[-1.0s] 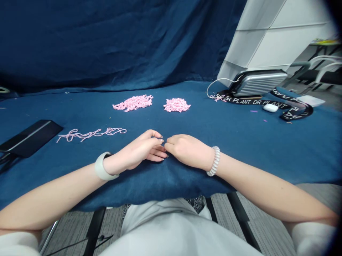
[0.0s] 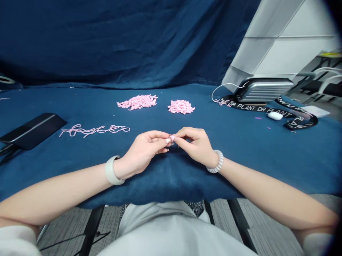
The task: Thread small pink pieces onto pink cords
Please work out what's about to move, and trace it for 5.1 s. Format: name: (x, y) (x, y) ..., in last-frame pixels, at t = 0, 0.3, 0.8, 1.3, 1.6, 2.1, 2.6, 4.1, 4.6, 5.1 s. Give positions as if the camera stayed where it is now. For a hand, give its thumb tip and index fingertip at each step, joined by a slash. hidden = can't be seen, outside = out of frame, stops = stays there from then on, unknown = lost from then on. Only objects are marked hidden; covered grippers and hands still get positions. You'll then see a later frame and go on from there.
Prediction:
small knotted pink cord: (172, 138) (171, 139) (171, 138) (171, 136) (170, 136) (168, 138) (166, 138) (166, 139) (166, 142) (171, 129)
left hand: (171, 140)/(171, 138) (171, 141)/(170, 140) (170, 141)/(168, 141) (167, 139)/(166, 138) (167, 139)/(166, 138) (171, 144)/(170, 136) (167, 137)/(164, 143) (167, 139)/(165, 145) (167, 139)/(165, 146) (163, 136)/(165, 138)
right hand: (174, 138)/(172, 143) (173, 139)/(170, 142) (172, 140)/(170, 141) (174, 139)/(174, 140) (174, 138)/(175, 141) (170, 140)/(170, 143) (169, 139)/(171, 147) (166, 140)/(169, 146) (166, 142)/(169, 148) (173, 129)/(175, 133)

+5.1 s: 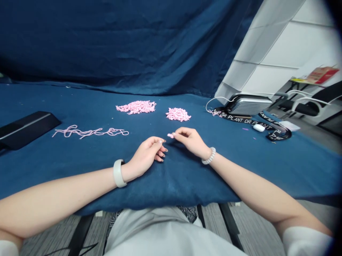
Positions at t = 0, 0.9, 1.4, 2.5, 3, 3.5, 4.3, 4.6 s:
small knotted pink cord: (171, 135) (182, 111) hidden hidden hidden hidden hidden hidden
pink cord: (116, 132) (116, 132) (122, 129) (139, 133) (154, 121) (151, 123) (164, 130) (166, 143)
pink cord: hidden hidden (107, 131) hidden (119, 132) (125, 132) stops
left hand: (164, 141)/(165, 143) (154, 143)/(152, 144) (122, 124)/(121, 127) (148, 119)/(144, 124) (121, 115)/(119, 117) (158, 123)/(157, 124) (147, 98)/(157, 112) (165, 128)/(166, 119)
right hand: (173, 135)/(174, 139) (181, 112)/(181, 110) (182, 112)/(181, 108) (141, 128)/(144, 133) (163, 101)/(163, 108) (160, 100)/(161, 104) (181, 127)/(179, 132) (180, 127)/(177, 131)

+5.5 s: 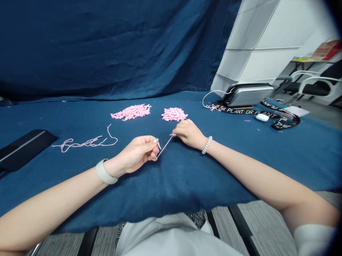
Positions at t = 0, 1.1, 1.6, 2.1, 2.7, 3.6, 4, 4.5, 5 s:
pink cord: (162, 150) (176, 207) (169, 202) (167, 167) (164, 158) (163, 158) (168, 154) stops
left hand: (161, 142)/(157, 147) (170, 158)/(169, 158) (169, 157)/(168, 157) (164, 133)/(166, 132) (165, 141)/(166, 140) (162, 139)/(164, 139) (162, 138)/(162, 140) (167, 141)/(167, 139) (167, 143)/(170, 140)

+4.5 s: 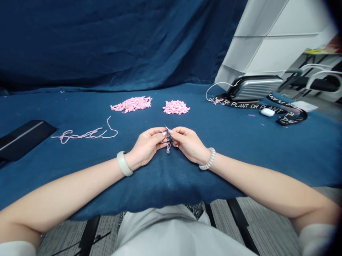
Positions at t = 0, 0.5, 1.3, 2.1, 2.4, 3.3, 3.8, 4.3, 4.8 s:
pink cord: (168, 147) (168, 148) (169, 149) (168, 146) (161, 131) (161, 147) (166, 147) (169, 140) (171, 140)
left hand: (168, 134)/(168, 131) (168, 136)/(171, 133) (170, 138)/(172, 134) (163, 131)/(162, 133) (155, 122)/(152, 124) (163, 131)/(160, 133) (171, 139)/(167, 144) (173, 143)/(169, 148) (174, 143)/(170, 148)
right hand: (169, 131)/(171, 136) (169, 133)/(171, 139) (167, 136)/(171, 139) (170, 129)/(171, 132) (164, 141)/(164, 143) (164, 147)/(164, 148) (169, 132)/(167, 133) (168, 137)/(172, 142) (169, 136)/(172, 141)

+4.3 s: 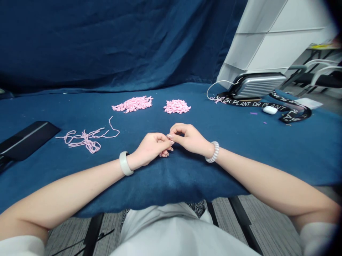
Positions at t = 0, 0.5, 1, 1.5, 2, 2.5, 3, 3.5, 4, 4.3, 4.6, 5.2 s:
pink cord: (169, 139) (171, 139) (169, 140) (171, 139) (172, 140) (172, 139) (173, 138) (169, 145) (159, 142) (160, 140) (164, 144) (163, 147)
left hand: (174, 142)/(170, 147) (175, 142)/(171, 147) (174, 142)/(170, 147) (175, 141)/(171, 147) (176, 143)/(173, 148) (177, 142)/(173, 146) (175, 141)/(171, 146) (174, 139)/(171, 144) (162, 122)/(157, 124) (156, 120)/(154, 122) (159, 126)/(158, 127) (165, 135)/(164, 135)
right hand: (169, 136)/(172, 141) (169, 135)/(172, 140) (170, 137)/(172, 140) (172, 135)/(173, 140) (171, 134)/(174, 138) (170, 133)/(173, 137) (173, 136)/(169, 133) (169, 134)/(171, 137) (161, 152)/(157, 147) (164, 147)/(167, 154) (168, 136)/(178, 146) (169, 136)/(174, 139)

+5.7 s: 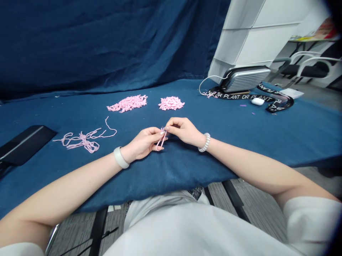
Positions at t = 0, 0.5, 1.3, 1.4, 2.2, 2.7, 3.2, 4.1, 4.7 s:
pink cord: (161, 141) (161, 144) (161, 143) (161, 142) (163, 140) (166, 133) (167, 138) stops
left hand: (165, 134)/(163, 135) (168, 137)/(166, 139) (167, 137)/(165, 139) (167, 138)/(166, 140) (168, 137)/(168, 138) (169, 138)/(169, 138) (169, 137)/(168, 139) (166, 148)/(167, 148) (166, 148)/(171, 147)
right hand: (165, 128)/(167, 132) (163, 132)/(166, 135) (165, 138)/(159, 136) (165, 138)/(159, 137) (164, 131)/(164, 132) (164, 125)/(165, 130) (166, 127)/(167, 132) (164, 128)/(167, 133) (161, 134)/(165, 139)

